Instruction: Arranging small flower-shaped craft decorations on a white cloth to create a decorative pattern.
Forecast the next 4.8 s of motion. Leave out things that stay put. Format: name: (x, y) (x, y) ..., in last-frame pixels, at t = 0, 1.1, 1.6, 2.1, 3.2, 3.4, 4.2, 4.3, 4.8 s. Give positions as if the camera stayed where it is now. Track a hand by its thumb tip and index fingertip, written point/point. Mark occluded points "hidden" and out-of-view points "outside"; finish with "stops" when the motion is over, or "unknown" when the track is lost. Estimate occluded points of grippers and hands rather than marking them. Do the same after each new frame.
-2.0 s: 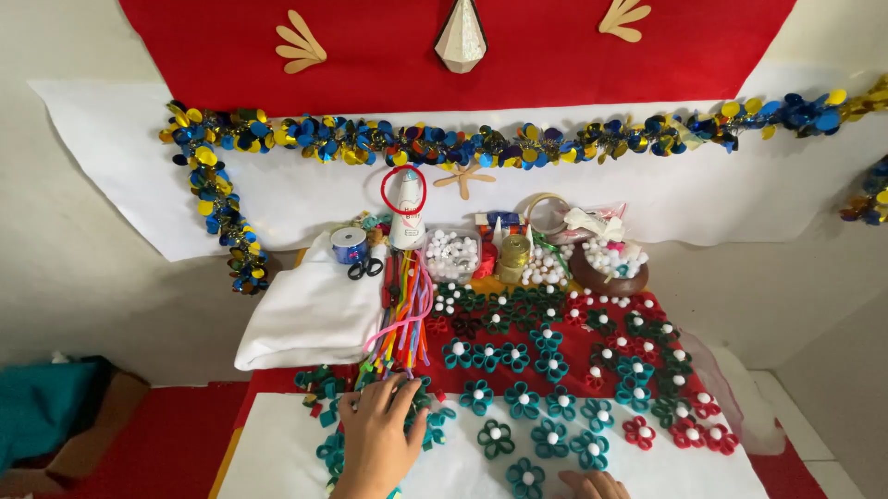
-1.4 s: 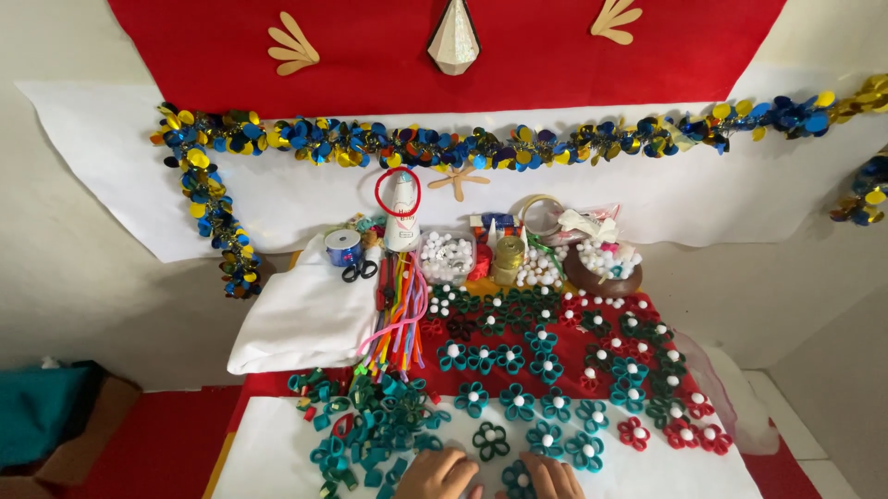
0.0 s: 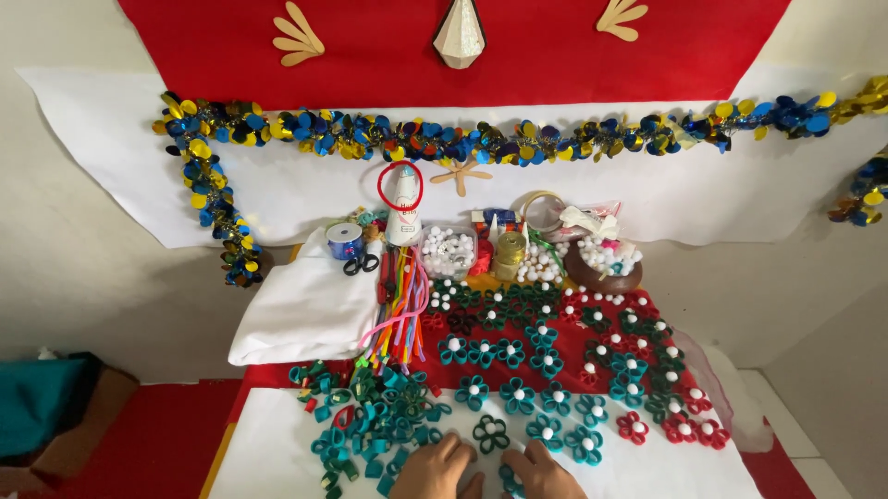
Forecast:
teal flower with white pompom: (512, 480) (569, 340) (561, 336) (563, 339) stops
right hand: (500, 484)/(504, 465) (564, 354)/(565, 335) (560, 351)/(561, 335) (562, 354)/(562, 333) (582, 332)/(590, 339) (583, 339)/(590, 356) (578, 340)/(577, 348) (578, 338)/(575, 347) (585, 334)/(581, 342)

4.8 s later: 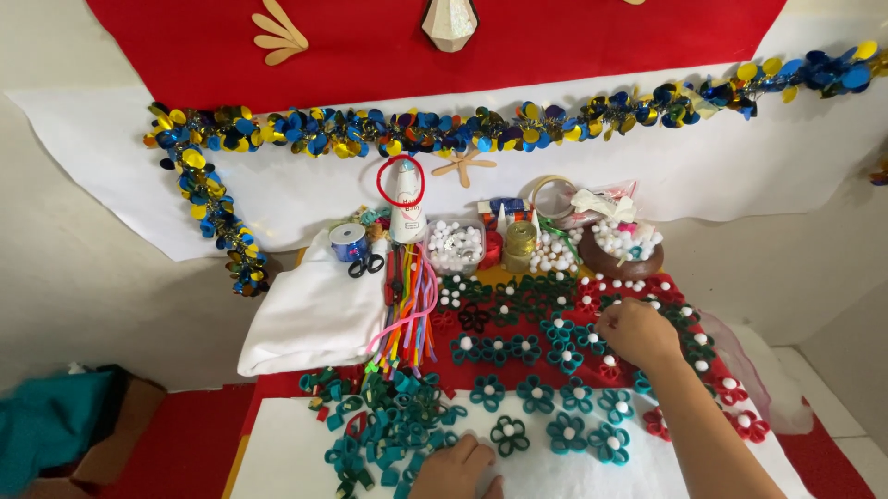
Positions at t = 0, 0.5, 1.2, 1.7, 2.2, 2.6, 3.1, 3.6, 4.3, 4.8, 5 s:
right hand: (607, 325)/(602, 333) (586, 331)/(591, 329) (600, 348)/(610, 339) (592, 341)/(607, 340) (592, 353)/(596, 353) (593, 351)/(594, 351) (596, 345)/(598, 347) (619, 341)/(595, 339) (610, 337)/(587, 331) (588, 334)/(558, 323) (589, 333)/(560, 319)

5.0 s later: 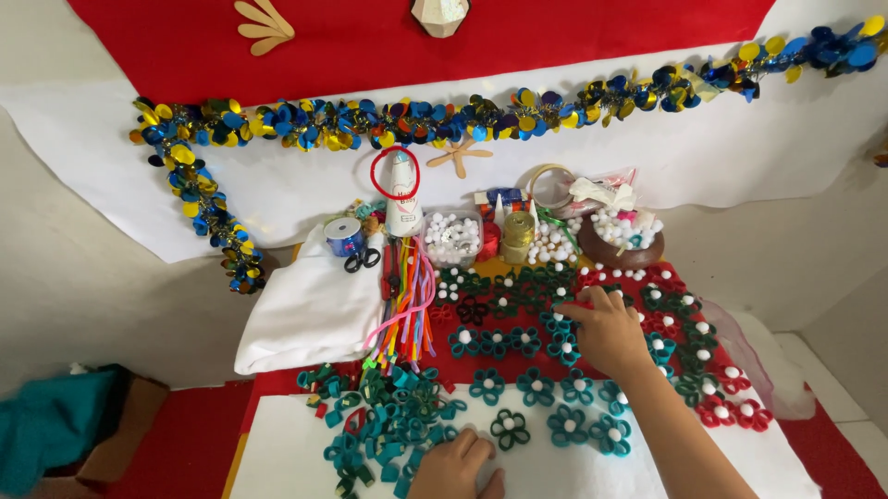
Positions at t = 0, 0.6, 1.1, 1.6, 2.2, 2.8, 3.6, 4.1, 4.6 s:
left hand: (502, 469)/(487, 459) (499, 466)/(489, 455) (506, 462)/(488, 455) (505, 453)/(488, 457) (500, 449)/(483, 455) (495, 443)/(482, 460) (503, 442)/(481, 459) unknown
right hand: (587, 323)/(558, 309) (517, 348)/(515, 316) (520, 340)/(525, 319) (513, 347)/(513, 308) (490, 356)/(488, 324) (491, 350)/(489, 317) (524, 331)/(497, 331) (517, 329)/(480, 325) (537, 319)/(515, 323)

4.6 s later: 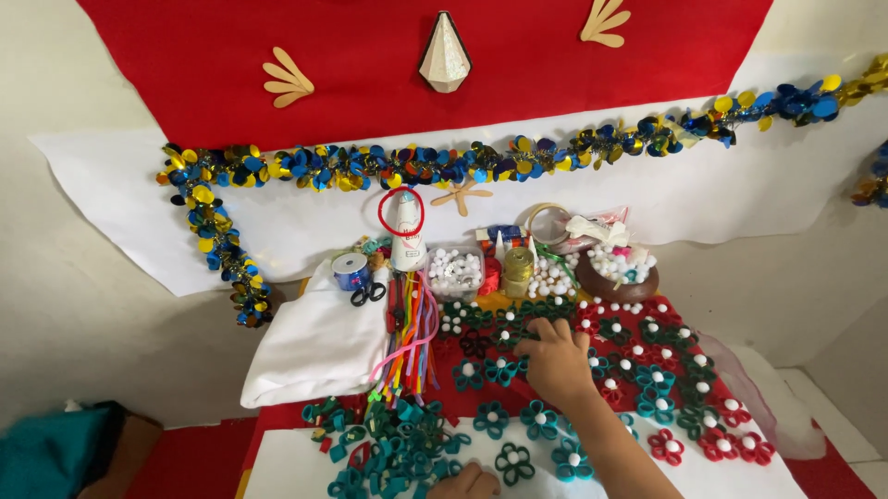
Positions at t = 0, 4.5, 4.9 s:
teal flower with white pompom: (491, 419) (492, 400) (492, 401)
right hand: (540, 353)/(518, 357) (522, 391)/(498, 403) (521, 394)/(494, 395)

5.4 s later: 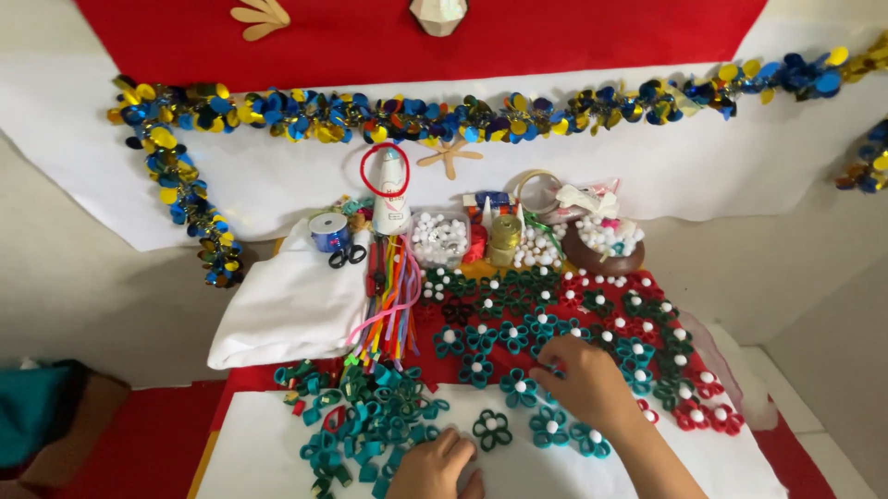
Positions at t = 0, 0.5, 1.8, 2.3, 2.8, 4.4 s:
dark green flower with white pompom: (491, 428) (491, 428) (491, 428) (491, 428) (499, 430) (510, 413)
right hand: (533, 374)/(538, 364) (517, 409)/(503, 377) (542, 367)/(533, 342) (542, 382)/(519, 374) (567, 428)/(560, 414) (570, 411)/(555, 381)

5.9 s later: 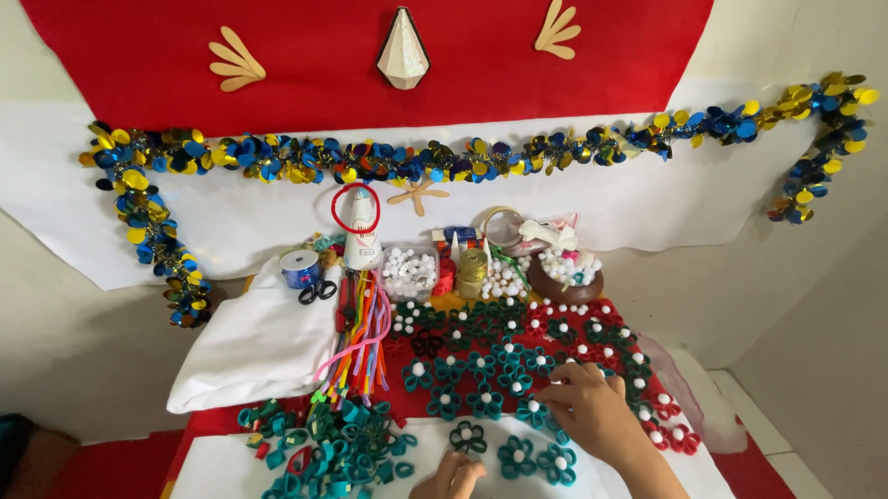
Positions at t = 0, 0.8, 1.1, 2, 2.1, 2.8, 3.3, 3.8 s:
teal flower with white pompom: (558, 463) hidden hidden hidden hidden (561, 445) stops
left hand: (495, 477)/(484, 474) outside outside/(478, 498) outside/(501, 461) outside/(501, 459) outside/(501, 458) outside/(503, 459) outside/(488, 482)
right hand: (549, 403)/(537, 405) (525, 493)/(507, 446) (519, 466)/(506, 442) (534, 459)/(527, 437) (532, 466)/(532, 451) (535, 471)/(535, 460) (529, 458)/(514, 432) (543, 458)/(523, 435)

